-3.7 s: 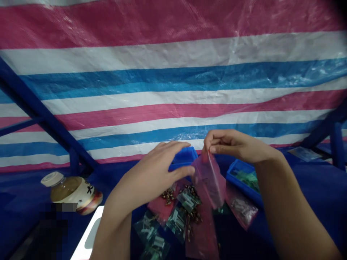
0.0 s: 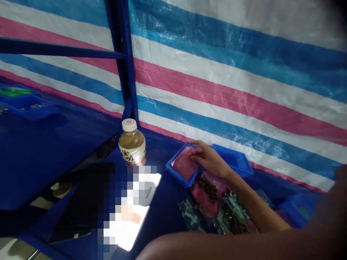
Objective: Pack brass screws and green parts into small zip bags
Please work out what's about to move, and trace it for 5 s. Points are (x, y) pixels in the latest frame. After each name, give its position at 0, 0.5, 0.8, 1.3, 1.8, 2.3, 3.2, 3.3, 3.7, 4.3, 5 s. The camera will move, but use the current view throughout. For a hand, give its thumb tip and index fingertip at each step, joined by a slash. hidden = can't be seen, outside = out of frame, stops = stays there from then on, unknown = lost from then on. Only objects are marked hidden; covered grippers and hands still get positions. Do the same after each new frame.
small clear zip bag of green parts: (263, 196) (263, 196) (263, 196) (263, 196) (246, 182) (263, 187) (259, 194) (259, 193) (266, 198) (275, 206) hidden
right hand: (192, 156)/(188, 143) (193, 173)/(185, 161) (242, 197)/(230, 192) (237, 212)/(232, 197) (271, 191)/(260, 181) (293, 192)/(280, 179) (279, 204)/(269, 201) (280, 203)/(271, 199) (279, 206)/(271, 203) (319, 211)/(298, 197) (252, 204)/(249, 201)

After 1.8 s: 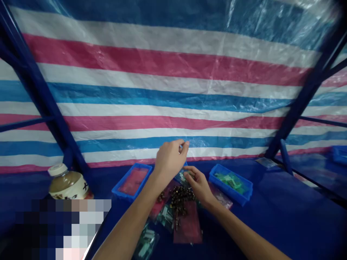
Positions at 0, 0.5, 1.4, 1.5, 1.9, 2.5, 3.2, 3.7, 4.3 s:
small clear zip bag of green parts: (182, 176) (183, 173) (181, 179) (182, 179) (189, 180) (200, 182) hidden hidden hidden
left hand: (189, 142)/(186, 151) (194, 154)/(191, 162) (185, 177)/(180, 177) (184, 180)/(181, 177) (186, 187)/(186, 181) (171, 188)/(182, 185) (177, 185)/(180, 184) (180, 185)/(188, 182) (186, 184)/(183, 179)
right hand: (184, 173)/(181, 170) (189, 167)/(187, 163) (185, 179)/(185, 180) (186, 178)/(186, 179) (194, 181)/(190, 181) (217, 171)/(207, 169) (189, 189)/(188, 189) (186, 187)/(185, 185) (187, 184)/(184, 181)

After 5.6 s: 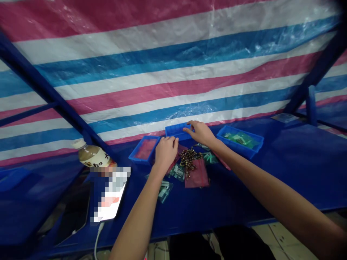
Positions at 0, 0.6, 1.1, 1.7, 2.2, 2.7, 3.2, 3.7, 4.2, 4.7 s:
left hand: (177, 139)/(176, 144) (173, 144)/(177, 140) (170, 145)/(176, 136) (180, 148)/(180, 148) (183, 148)/(180, 154) (181, 147)/(181, 149) (183, 148)/(182, 150) (181, 145)/(180, 151) (187, 144)/(185, 149) (183, 141)/(183, 139)
right hand: (185, 129)/(186, 127) (189, 144)/(183, 140) (195, 138)/(190, 133) (193, 150)/(192, 150) (193, 149)/(192, 151) (192, 149)/(192, 150) (193, 151)/(192, 151) (189, 146)/(187, 145) (191, 147)/(184, 142) (189, 145)/(187, 140)

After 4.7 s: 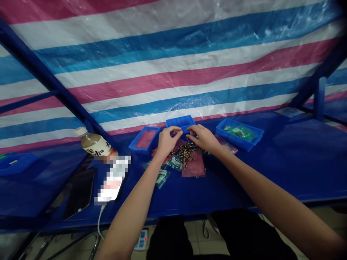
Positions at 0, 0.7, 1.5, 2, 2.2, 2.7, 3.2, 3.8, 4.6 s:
left hand: (182, 132)/(182, 130) (172, 132)/(175, 127) (185, 134)/(186, 137) (186, 133)/(186, 132) (186, 135)/(185, 132) (185, 136)/(185, 131) (179, 135)/(179, 136) (189, 141)/(187, 138) (186, 135)/(184, 130)
right hand: (188, 136)/(186, 132) (190, 140)/(186, 139) (191, 134)/(187, 132) (187, 135)/(181, 129) (187, 134)/(183, 133) (188, 132)/(187, 134) (194, 140)/(197, 139) (187, 136)/(186, 134) (187, 126)/(189, 133)

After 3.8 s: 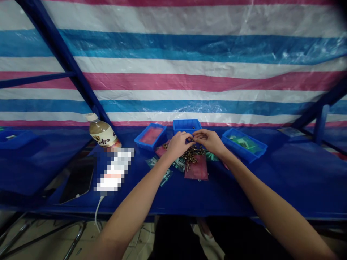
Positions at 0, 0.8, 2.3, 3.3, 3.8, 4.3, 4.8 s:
left hand: (195, 143)/(193, 141) (194, 137)/(192, 132) (194, 138)/(193, 136) (191, 141)/(192, 138) (180, 129)/(181, 125) (183, 134)/(183, 135) (187, 137)/(187, 137)
right hand: (195, 139)/(193, 136) (196, 129)/(196, 136) (196, 134)/(196, 139) (195, 139)/(194, 141) (196, 126)/(197, 126) (201, 143)/(203, 143) (202, 141)/(199, 142)

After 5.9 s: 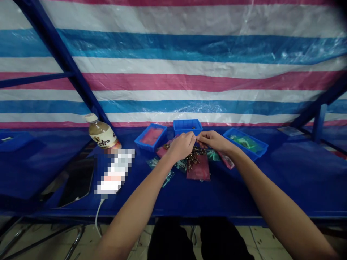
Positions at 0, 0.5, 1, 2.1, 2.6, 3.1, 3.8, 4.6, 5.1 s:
left hand: (195, 137)/(193, 141) (186, 134)/(186, 137) (193, 138)/(191, 139) (131, 162)/(121, 151) (130, 163)/(119, 151) (127, 166)/(121, 161) (132, 162)/(124, 155) (122, 171)/(114, 166) (122, 164)/(115, 159)
right hand: (195, 137)/(199, 143) (198, 131)/(196, 134) (200, 133)/(202, 134) (207, 129)/(208, 130) (208, 129)/(208, 130) (208, 129)/(208, 130) (207, 129)/(208, 130) stops

